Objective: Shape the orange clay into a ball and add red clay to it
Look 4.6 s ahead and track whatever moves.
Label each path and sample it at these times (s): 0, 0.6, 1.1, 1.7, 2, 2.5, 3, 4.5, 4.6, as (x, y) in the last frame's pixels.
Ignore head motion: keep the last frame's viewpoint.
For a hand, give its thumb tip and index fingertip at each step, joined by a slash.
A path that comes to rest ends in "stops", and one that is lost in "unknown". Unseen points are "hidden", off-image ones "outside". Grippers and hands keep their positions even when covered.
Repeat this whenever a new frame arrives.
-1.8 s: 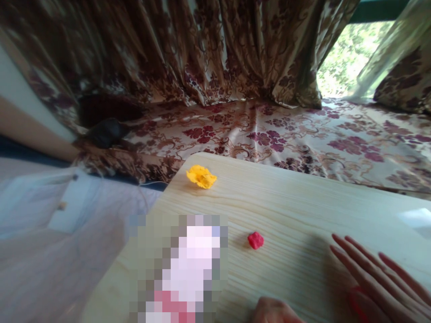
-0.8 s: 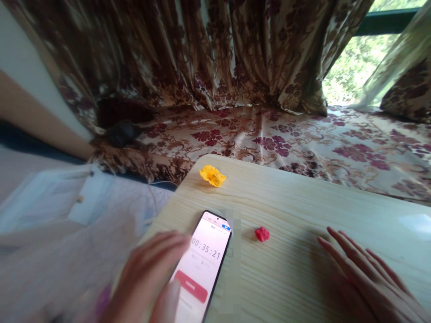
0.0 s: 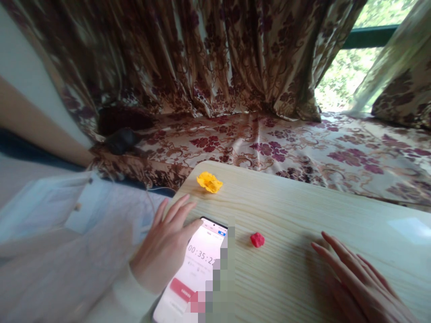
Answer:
left hand: (185, 229)/(205, 224) (154, 276)/(183, 264) (150, 294)/(183, 279) (154, 295)/(186, 279) (154, 298)/(184, 282) (165, 251)/(186, 225) outside (318, 293)/(295, 260) (317, 293)/(294, 260)
right hand: (333, 281)/(314, 247) (334, 283)/(314, 248) (334, 282)/(315, 248) (333, 282)/(313, 247) (334, 282)/(314, 247) (332, 277)/(312, 244) (362, 306)/(343, 267) outside/(364, 282) outside/(384, 318)

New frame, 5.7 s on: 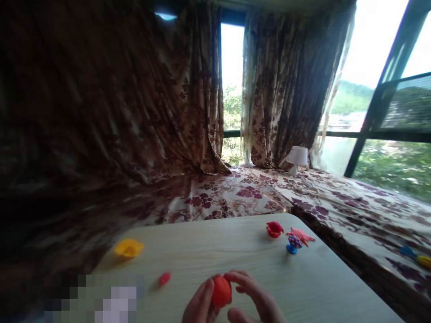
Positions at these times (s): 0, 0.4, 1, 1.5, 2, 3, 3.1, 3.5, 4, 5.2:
orange clay ball: (217, 262) (210, 249) (215, 259) (217, 262) (217, 265) (217, 271) (217, 269) (218, 267) stops

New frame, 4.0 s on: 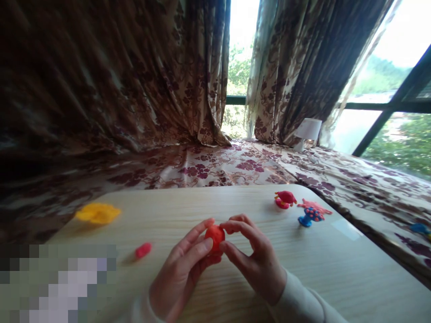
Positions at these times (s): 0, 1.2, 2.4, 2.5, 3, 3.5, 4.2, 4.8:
orange clay ball: (215, 239) (218, 241) (217, 242) (217, 242) (217, 242) (216, 242) (218, 246) (217, 249)
left hand: (213, 236)/(216, 221) (215, 238)/(213, 228) (212, 234)/(217, 228) (212, 233)/(217, 228) (210, 233)/(216, 227) (212, 230)/(222, 241) (215, 236)/(221, 257) (212, 233)/(223, 249)
right hand: (226, 242)/(224, 232) (228, 237)/(220, 232) (227, 238)/(220, 236) (229, 235)/(219, 236) (229, 234)/(221, 237) (218, 254)/(217, 229) (217, 260)/(217, 227) (218, 260)/(215, 233)

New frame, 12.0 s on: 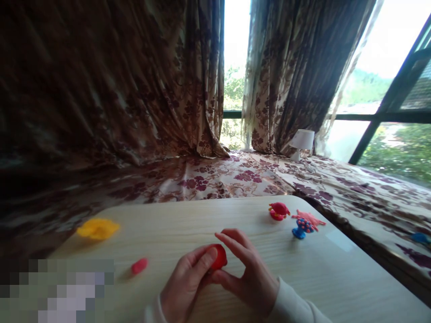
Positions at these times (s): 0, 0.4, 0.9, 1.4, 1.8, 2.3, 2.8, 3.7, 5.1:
orange clay ball: (216, 257) (219, 256) (219, 259) (219, 263) (220, 272) (217, 266) (220, 267) (229, 261) (221, 273)
small red clay piece: (139, 266) (139, 266) (139, 266) (139, 266) (139, 266) (139, 266) (139, 266) (139, 266) (224, 253)
left hand: (219, 248)/(226, 256) (218, 248)/(223, 264) (213, 244)/(222, 254) (217, 250)/(225, 269) (220, 255)/(226, 274) (217, 250)/(225, 256) (219, 254)/(226, 269) (132, 258)/(141, 253) (221, 251)/(228, 251)
right hand: (216, 271)/(213, 238) (214, 274)/(213, 241) (213, 277)/(213, 241) (211, 284)/(210, 245) (210, 292)/(207, 252) (211, 288)/(209, 252) (208, 290)/(207, 249) (221, 270)/(214, 253) (220, 259)/(216, 258)

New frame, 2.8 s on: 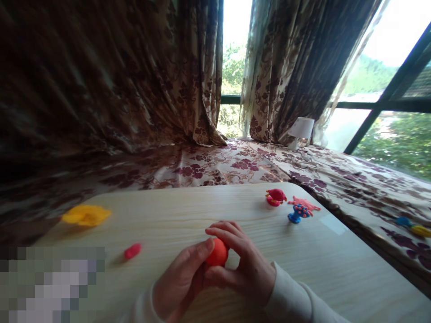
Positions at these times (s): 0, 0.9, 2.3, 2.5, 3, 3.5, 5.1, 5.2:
orange clay ball: (215, 252) (225, 246) (217, 258) stops
small red clay piece: (133, 251) (133, 251) (220, 239) (214, 241) (217, 247) stops
left hand: (215, 240)/(222, 254) (123, 245)/(133, 239) (217, 237)/(225, 236) (214, 234)/(224, 239) (213, 236)/(223, 246) (213, 234)/(224, 253) unknown
right hand: (202, 275)/(202, 235) (216, 254)/(209, 238) (215, 244)/(211, 243) (215, 248)/(210, 229) (213, 253)/(207, 251) (213, 257)/(206, 242) (214, 252)/(206, 247) (215, 250)/(208, 250)

